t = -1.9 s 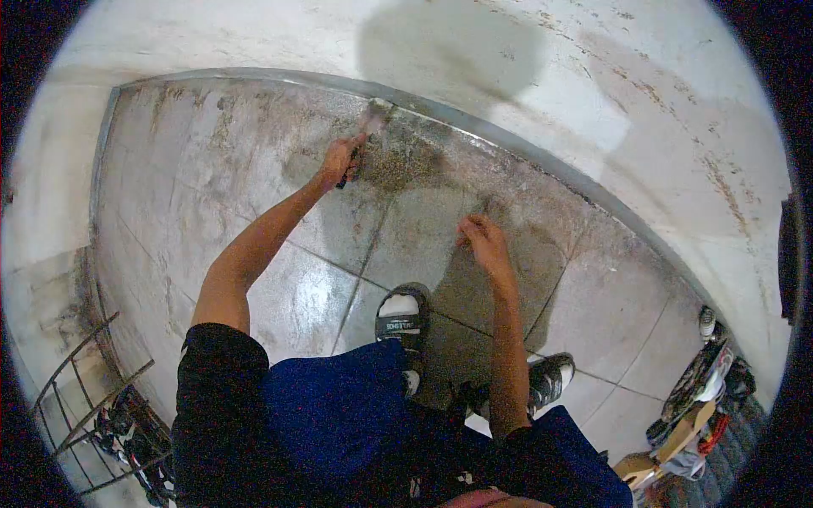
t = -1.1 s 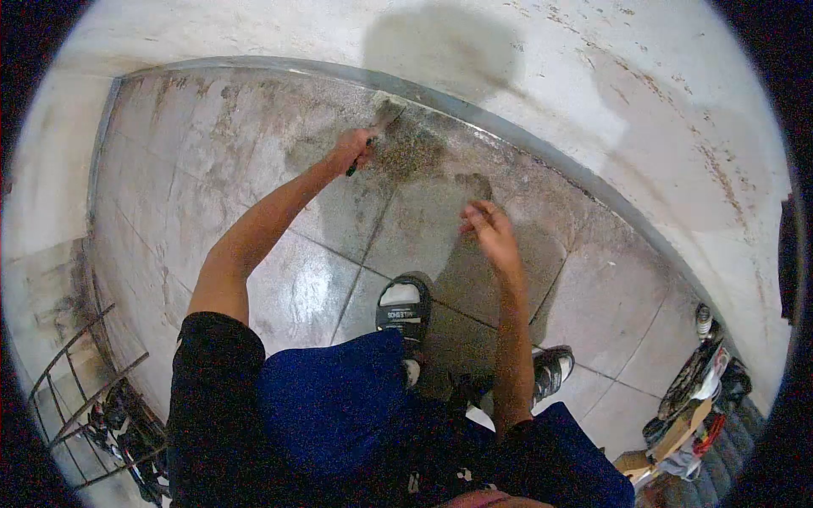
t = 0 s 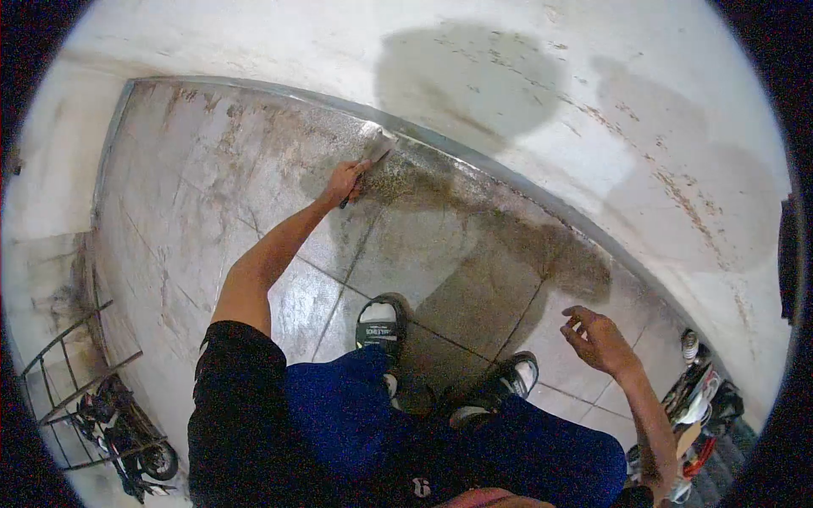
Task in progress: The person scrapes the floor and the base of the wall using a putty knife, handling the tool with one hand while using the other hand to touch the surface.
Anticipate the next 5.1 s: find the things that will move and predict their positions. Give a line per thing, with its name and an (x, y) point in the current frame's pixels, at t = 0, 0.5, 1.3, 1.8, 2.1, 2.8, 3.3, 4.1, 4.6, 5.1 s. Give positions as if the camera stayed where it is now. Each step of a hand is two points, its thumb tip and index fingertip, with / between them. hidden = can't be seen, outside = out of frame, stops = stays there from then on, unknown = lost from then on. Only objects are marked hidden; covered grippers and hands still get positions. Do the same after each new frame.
metal putty knife with dark handle: (367, 165) (444, 188) (584, 255) (584, 266) (591, 303) (592, 299) (592, 309) (606, 309) (602, 316) (594, 321)
left hand: (369, 163)/(367, 177) (444, 194)/(431, 210) (582, 260)/(575, 252) (577, 275)/(573, 270) (586, 307)/(582, 312) (545, 306)/(543, 316) (547, 312)/(539, 318) (550, 316)/(540, 322) (542, 317)/(531, 321) (541, 318)/(532, 321)
right hand: (566, 330)/(569, 315) (527, 332)/(527, 319) (545, 371)/(545, 358) (552, 357)/(557, 345) (571, 327)/(581, 319) (579, 316)/(599, 299) (576, 327)/(595, 310) (588, 329)/(609, 315) (594, 332)/(610, 322) (593, 341)/(584, 334)

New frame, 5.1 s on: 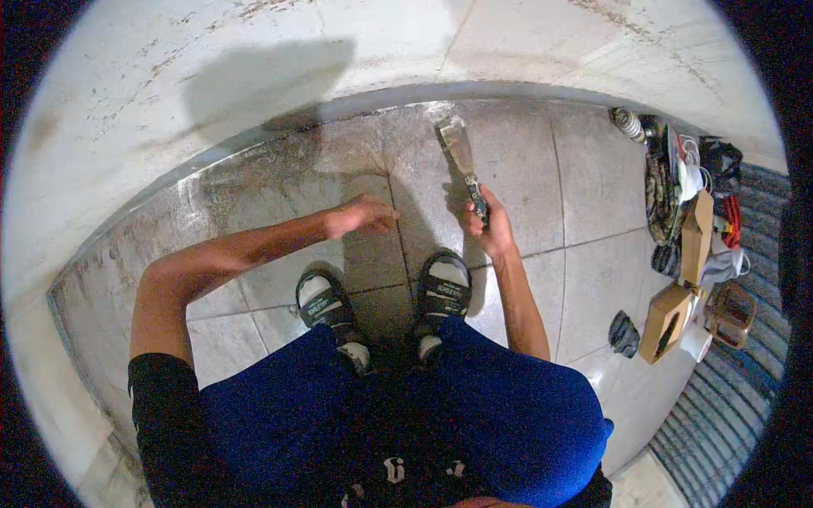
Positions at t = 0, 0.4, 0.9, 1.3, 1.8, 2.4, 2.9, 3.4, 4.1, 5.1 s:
metal putty knife with dark handle: (466, 171) (470, 169) (458, 149) stops
left hand: (395, 212)/(398, 221) (446, 175)/(458, 146) (449, 159)/(457, 142) (451, 155)/(458, 151) (443, 149)/(457, 135) (447, 157)/(462, 134) (451, 154)/(454, 149) (444, 155)/(457, 145) (444, 157)/(459, 140) (447, 147)/(460, 131)
right hand: (483, 190)/(467, 191) (472, 188)/(472, 177) (459, 153)/(467, 155) (459, 159)/(464, 160) (464, 158)/(464, 151) (468, 164)/(467, 154) (467, 155)/(467, 153) (461, 152)/(466, 153) (464, 161)/(463, 157) (463, 163)/(462, 155)

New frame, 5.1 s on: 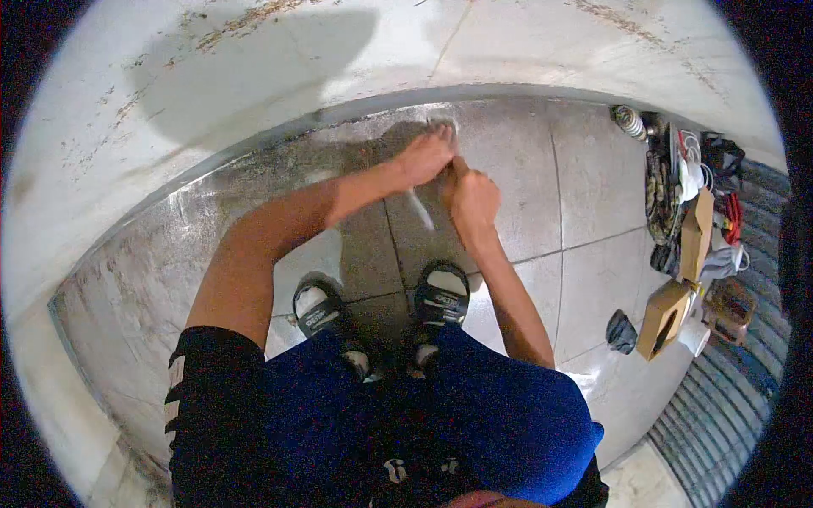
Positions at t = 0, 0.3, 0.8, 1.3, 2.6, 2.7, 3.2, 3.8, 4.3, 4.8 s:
metal putty knife with dark handle: (455, 157) (456, 156) (469, 149) (465, 158) (458, 178) (459, 176) (460, 134) (460, 159) (474, 197) (467, 196)
left hand: (441, 154)/(454, 136) (450, 158)/(454, 154) (458, 153)/(458, 142) (452, 154)/(465, 139) (446, 175)/(455, 167) (444, 174)/(458, 162) (460, 138)/(460, 134) (457, 155)/(461, 150) (391, 214)/(406, 183) (393, 228)/(403, 207)
right hand: (458, 173)/(457, 164) (457, 169)/(461, 165) (473, 158)/(471, 152) (469, 170)/(470, 160) (460, 188)/(459, 182) (458, 186)/(456, 181) (466, 147)/(463, 144) (462, 169)/(462, 164) (477, 218)/(478, 204) (469, 212)/(470, 199)

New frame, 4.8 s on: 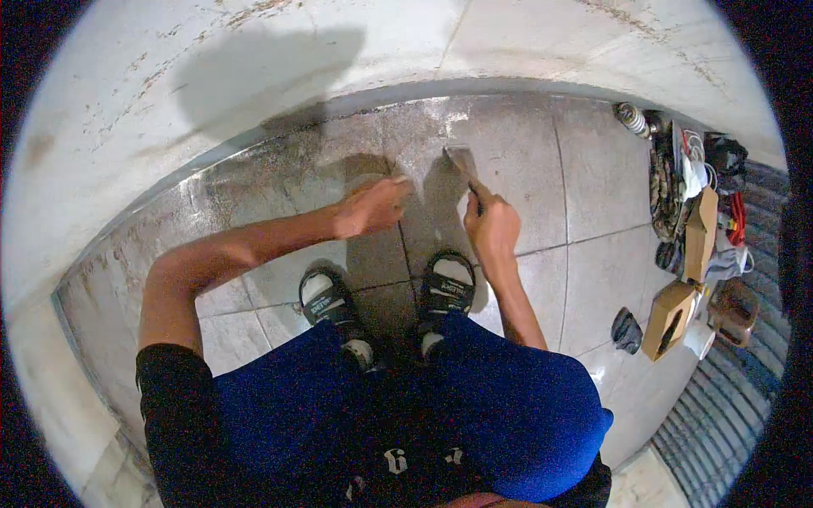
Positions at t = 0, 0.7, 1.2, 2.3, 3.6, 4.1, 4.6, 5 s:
metal putty knife with dark handle: (473, 183) (460, 156) (461, 160) (467, 150) (465, 148) (460, 135) (468, 152) (478, 146)
left hand: (400, 213)/(410, 192) (443, 148)/(460, 127) (440, 155)/(462, 138) (458, 153)/(461, 147) (465, 150)/(468, 142) (455, 133)/(458, 133) (469, 151)/(465, 147) (471, 146)/(473, 142)
right hand: (475, 198)/(476, 186) (459, 173)/(461, 155) (459, 186)/(465, 165) (466, 155)/(472, 157) (465, 155)/(470, 156) (461, 143)/(465, 140) (472, 154)/(475, 154) (478, 152)/(479, 151)

